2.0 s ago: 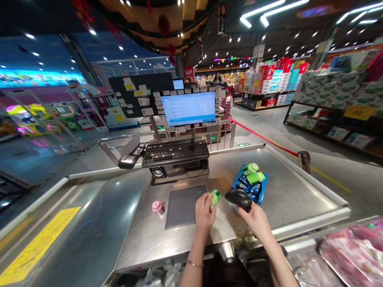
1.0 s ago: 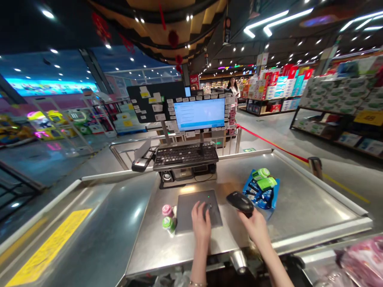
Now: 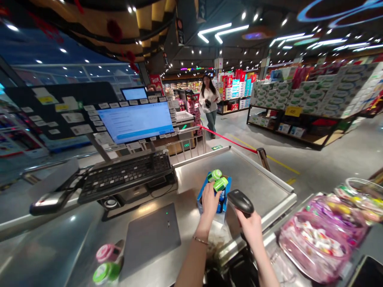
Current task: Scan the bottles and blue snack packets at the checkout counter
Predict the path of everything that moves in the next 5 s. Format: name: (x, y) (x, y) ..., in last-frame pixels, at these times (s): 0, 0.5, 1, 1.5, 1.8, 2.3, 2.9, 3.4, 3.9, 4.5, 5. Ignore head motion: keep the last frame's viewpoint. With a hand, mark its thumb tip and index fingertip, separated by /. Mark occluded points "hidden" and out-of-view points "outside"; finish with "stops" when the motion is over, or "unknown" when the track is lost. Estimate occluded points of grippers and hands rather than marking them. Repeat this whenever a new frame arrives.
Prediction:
black handheld barcode scanner: (241, 201) (216, 217) (184, 242) (187, 240) (186, 240) (171, 249) (179, 240) (219, 211) (237, 203) (212, 220) (188, 241)
small green bottle: (215, 176) (191, 204) (164, 228) (169, 225) (167, 228) (138, 247) (115, 247) (117, 244) stops
small green bottle: (221, 184) (221, 184) (221, 184) (221, 184) (221, 184) (221, 184) (221, 184) (221, 184) (218, 187) (180, 208) (163, 225)
left hand: (220, 191)/(217, 183) (184, 211)/(184, 204) (155, 240)/(157, 234) (160, 236)/(161, 232) (159, 238)/(160, 237) (137, 256)/(131, 245) (116, 250)/(105, 244) (203, 211)/(204, 201) (225, 190)/(215, 179) (166, 211)/(174, 204) (143, 231)/(156, 224)
right hand: (236, 206)/(236, 208) (214, 226)/(216, 223) (186, 254)/(187, 249) (189, 252)/(190, 246) (187, 252)/(190, 246) (169, 261)/(173, 256) (178, 252)/(182, 248) (214, 218)/(217, 215) (234, 208)/(235, 206) (210, 231)/(211, 224) (189, 254)/(189, 245)

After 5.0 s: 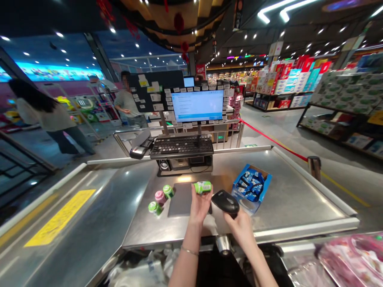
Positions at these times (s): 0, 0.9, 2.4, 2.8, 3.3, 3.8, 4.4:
black handheld barcode scanner: (226, 203) (214, 203) (265, 195) (268, 194) (230, 201) (219, 204) (221, 202)
small green bottle: (203, 187) (174, 203) (165, 199) stops
blue snack packet: hidden hidden hidden (247, 183) (206, 198) (200, 199) (196, 198)
left hand: (192, 184)/(201, 184) (178, 202)/(169, 198) (245, 187)/(245, 185) (241, 180)/(244, 181) (203, 188)/(209, 186) (193, 185)/(207, 180) (190, 186)/(202, 183)
right hand: (227, 211)/(226, 206) (213, 210)/(214, 208) (263, 199)/(263, 197) (265, 199)/(265, 197) (230, 207)/(229, 203) (220, 212)/(219, 207) (221, 209)/(220, 206)

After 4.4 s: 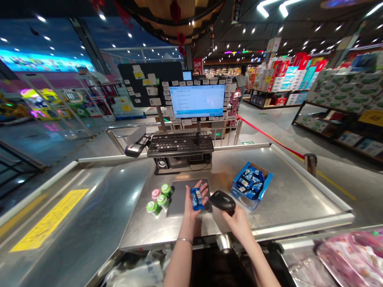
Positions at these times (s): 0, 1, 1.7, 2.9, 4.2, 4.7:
black handheld barcode scanner: (223, 202) (258, 192) (276, 195) (221, 204) (219, 203) (242, 196)
blue snack packet: (197, 199) (171, 200) stops
blue snack packet: hidden hidden (247, 178) (202, 191) (175, 191) (172, 187)
left hand: (190, 186)/(202, 182) (244, 185)/(249, 176) (250, 180)/(252, 172) (202, 196)/(200, 186) (177, 199)/(175, 191) (217, 187)/(217, 183)
right hand: (223, 210)/(222, 206) (255, 198)/(255, 195) (273, 200)/(271, 198) (223, 213)/(223, 210) (220, 212)/(220, 209) (242, 203)/(242, 199)

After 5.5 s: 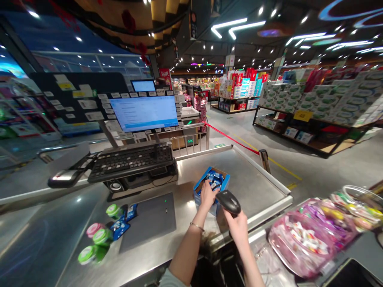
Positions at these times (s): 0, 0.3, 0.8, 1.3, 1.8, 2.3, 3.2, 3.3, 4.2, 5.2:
black handheld barcode scanner: (229, 202) (227, 202) (192, 216) (176, 223) (170, 230) (177, 224) (226, 200) (226, 200) (214, 206) (179, 227)
blue snack packet: (212, 185) (210, 185) (176, 202) (161, 210) (125, 249) (122, 248) stops
blue snack packet: hidden hidden hidden hidden hidden hidden hidden hidden (196, 195) (159, 224)
left hand: (217, 189)/(211, 182) (212, 191)/(207, 178) (176, 208)/(169, 196) (160, 217)/(153, 205) (124, 250)/(113, 253) (150, 227)/(146, 221) (213, 187)/(209, 189) (213, 188)/(210, 189) (188, 201)/(190, 202) (146, 235)/(150, 232)
right hand: (225, 207)/(226, 205) (223, 209)/(225, 204) (191, 225)/(192, 217) (176, 233)/(178, 228) (169, 241)/(172, 234) (176, 234)/(179, 227) (223, 205)/(225, 204) (222, 204)/(224, 204) (211, 216)/(214, 210) (179, 237)/(182, 232)

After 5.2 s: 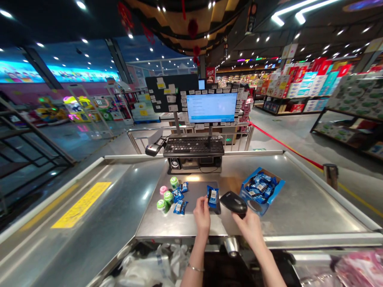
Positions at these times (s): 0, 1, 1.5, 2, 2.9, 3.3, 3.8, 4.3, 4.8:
black handheld barcode scanner: (233, 203) (243, 198) (291, 199) (292, 200) (251, 199) (250, 199) (238, 201) (232, 200) (271, 196)
blue snack packet: (212, 197) (183, 197) stops
blue snack packet: hidden hidden hidden hidden (232, 187) (231, 187) (181, 189) (179, 190) (181, 187)
left hand: (205, 200)/(206, 199) (216, 193)/(214, 190) (259, 180)/(259, 175) (257, 177)/(255, 176) (232, 192)/(228, 187) (231, 192)/(227, 187) (181, 192)/(180, 191) (179, 192)/(176, 188) (249, 189)/(250, 187)
right hand: (235, 211)/(236, 209) (244, 205)/(243, 202) (287, 202)/(288, 201) (288, 203)/(289, 203) (253, 208)/(252, 203) (253, 208)/(252, 202) (239, 207)/(238, 205) (233, 207)/(232, 205) (268, 200)/(268, 198)

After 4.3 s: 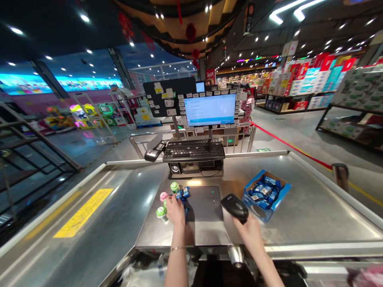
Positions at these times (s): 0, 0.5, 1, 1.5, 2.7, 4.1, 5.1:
black handheld barcode scanner: (235, 207) (276, 204) (296, 206) (298, 209) (276, 210) (227, 209) (289, 202)
blue snack packet: hidden hidden hidden hidden (256, 190) (177, 192) (188, 187)
left hand: (179, 199)/(177, 195) (252, 196)/(253, 193) (263, 193)/(257, 186) (259, 194)/(260, 191) (249, 195)/(244, 180) (178, 193)/(175, 193) (266, 192)/(265, 184)
right hand: (235, 215)/(235, 213) (272, 208)/(273, 205) (291, 210)/(290, 209) (294, 211)/(293, 210) (275, 218)/(274, 212) (227, 218)/(227, 214) (287, 208)/(286, 206)

